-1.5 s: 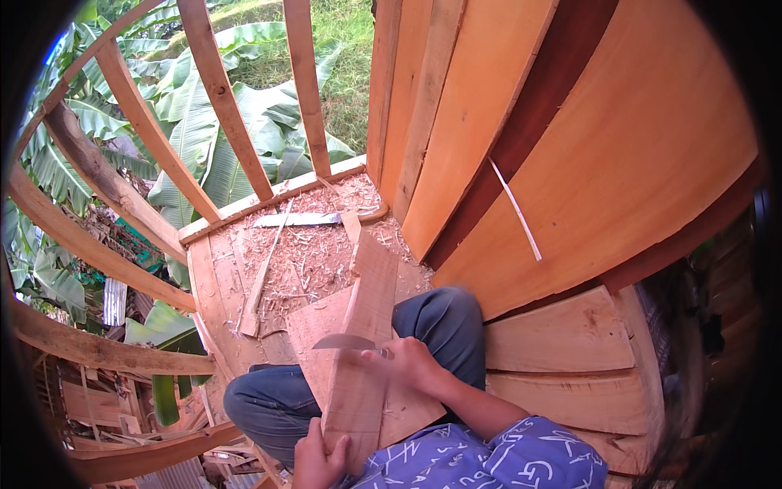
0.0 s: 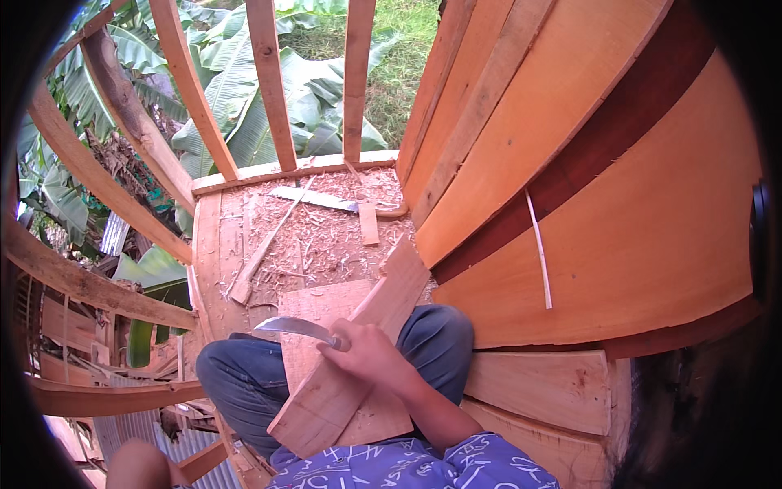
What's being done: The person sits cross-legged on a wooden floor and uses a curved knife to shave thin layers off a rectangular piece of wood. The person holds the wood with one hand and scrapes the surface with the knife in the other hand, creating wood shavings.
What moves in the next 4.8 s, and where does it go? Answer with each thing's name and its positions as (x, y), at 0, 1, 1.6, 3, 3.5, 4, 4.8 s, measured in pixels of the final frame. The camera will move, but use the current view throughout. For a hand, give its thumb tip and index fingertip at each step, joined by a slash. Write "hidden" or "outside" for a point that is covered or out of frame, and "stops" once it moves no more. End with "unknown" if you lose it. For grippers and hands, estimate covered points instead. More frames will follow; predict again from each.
curved knife: (318, 333) (352, 374) (380, 331) (359, 339) (370, 328) (332, 384) (354, 361)
right hand: (321, 347)/(335, 336) (352, 385)/(375, 391) (384, 340)/(399, 359) (364, 346)/(380, 356) (370, 338)/(389, 353) (336, 394)/(358, 398) (355, 370)/(383, 372)

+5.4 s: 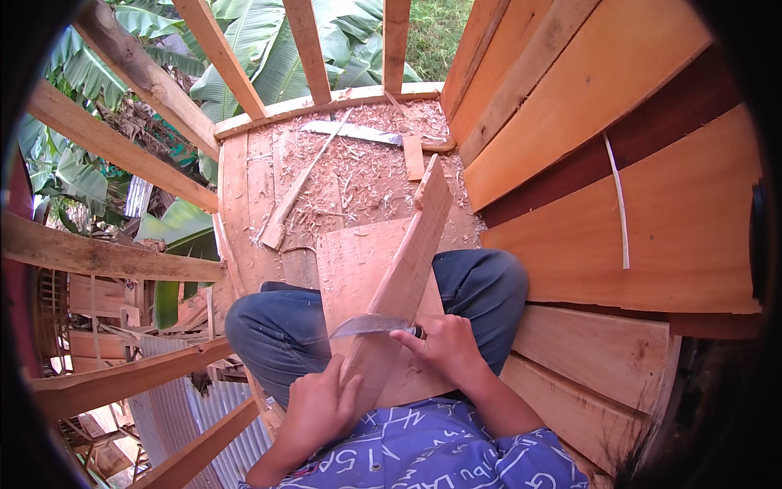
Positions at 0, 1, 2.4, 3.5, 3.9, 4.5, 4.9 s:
curved knife: (389, 324) (402, 312) (398, 319) (398, 333) (399, 334) (395, 339) (399, 331)
right hand: (391, 334)/(422, 334) (404, 324)/(431, 334) (416, 347)/(410, 334) (435, 341)/(425, 338) (424, 349)/(417, 340) (426, 341)/(418, 342) (426, 342)/(418, 336)

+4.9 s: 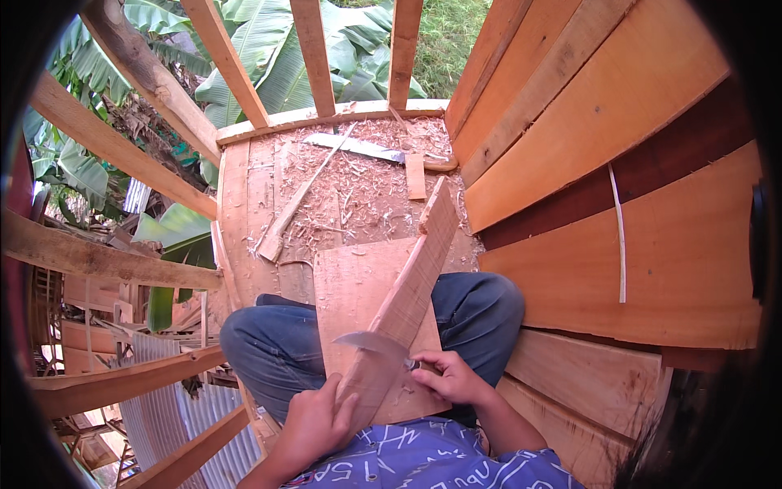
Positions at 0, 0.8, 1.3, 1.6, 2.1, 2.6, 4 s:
curved knife: (393, 351) (384, 351) (388, 350) (384, 356) (384, 353) (404, 326) (387, 343)
right hand: (420, 362)/(412, 356) (409, 368)/(402, 363) (411, 366)/(406, 358) (413, 361)/(408, 354) (418, 352)/(413, 353) (419, 354)/(421, 339) (392, 347)/(417, 353)

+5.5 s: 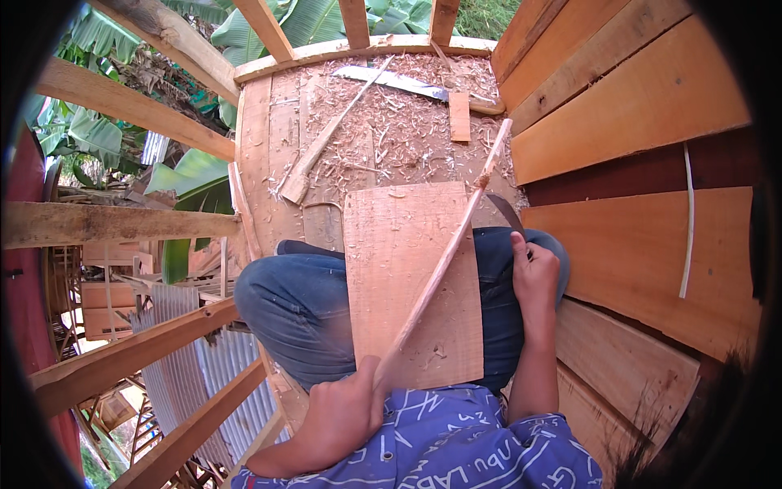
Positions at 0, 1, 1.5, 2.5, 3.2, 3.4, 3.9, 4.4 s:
curved knife: (512, 222) (441, 269) (416, 298) (408, 298) (405, 279) (407, 289) (414, 257) (410, 288)
long notched wooden plank: (445, 259) (426, 256) (426, 251) (425, 245) (412, 241) (405, 255) (404, 252) (414, 248)
left hand: (380, 388)/(372, 370) (375, 376)/(365, 361) (374, 377)/(363, 362) (370, 371)/(358, 360) (368, 363)/(356, 348) (358, 354)/(350, 334) (354, 349)/(351, 328) (349, 367)/(345, 342)
right hand: (493, 248)/(512, 273) (429, 281)/(466, 281) (422, 297)/(454, 300) (423, 283)/(442, 291) (416, 285)/(429, 285) (419, 329)/(408, 305) (423, 292)/(408, 280) (427, 323)/(415, 306)

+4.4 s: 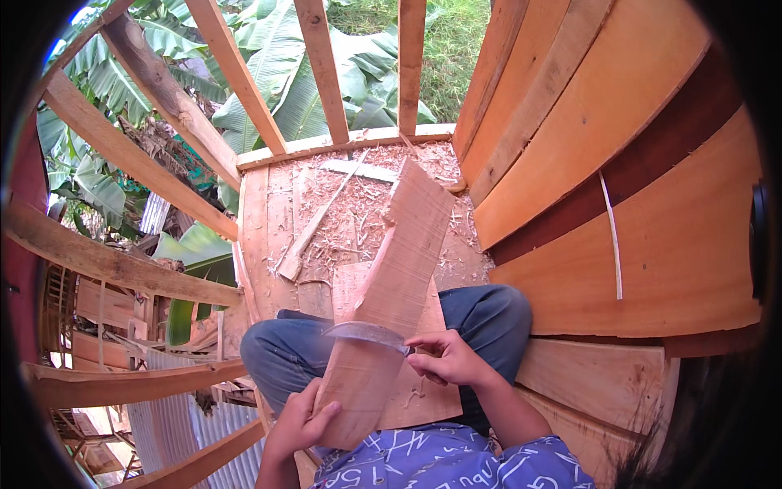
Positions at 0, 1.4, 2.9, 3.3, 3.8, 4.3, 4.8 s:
curved knife: (386, 339) (412, 307) (392, 360) (413, 328) (403, 353) (474, 276) (408, 341)
long notched wooden plank: (387, 306) (405, 291) (414, 291) (421, 303) (423, 296) (417, 285) (424, 285)
left hand: (337, 404)/(334, 384) (341, 403)/(337, 386) (337, 409)/(334, 391) (350, 411)/(345, 398) (350, 409)/(344, 395) (358, 407)/(353, 388) (358, 409)/(353, 389)
right hand: (403, 366)/(393, 354) (429, 346)/(418, 340) (428, 367)/(420, 359) (434, 363)/(426, 351) (428, 383)/(422, 369) (481, 330)/(476, 316) (441, 366)/(434, 355)

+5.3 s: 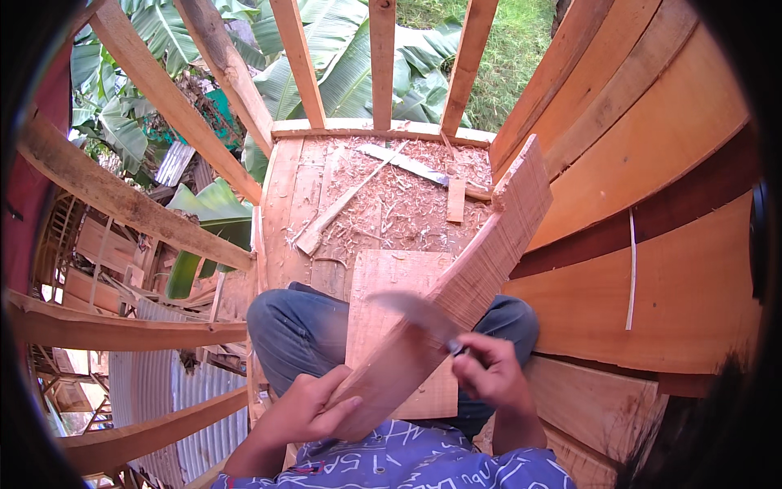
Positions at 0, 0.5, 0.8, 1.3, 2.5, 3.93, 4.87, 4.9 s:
curved knife: (434, 323) (437, 303) (514, 271) (435, 300) (452, 287) (440, 371) (428, 378) (429, 377)
long notched wooden plank: (447, 300) (436, 291) (433, 291) (438, 281) (427, 290) (404, 324) stops
left hand: (356, 404)/(353, 385) (347, 396)/(344, 378) (342, 394)/(339, 378) (338, 395)/(335, 376) (335, 398)/(333, 381) (358, 415)/(358, 361) (361, 415)/(338, 354) (360, 415)/(338, 354)
right hand: (472, 332)/(465, 325) (452, 341)/(449, 328) (491, 317)/(486, 309) (443, 340)/(435, 335) (470, 319)/(461, 317) (444, 379)/(458, 387) (426, 386)/(459, 392) (426, 385)/(459, 391)

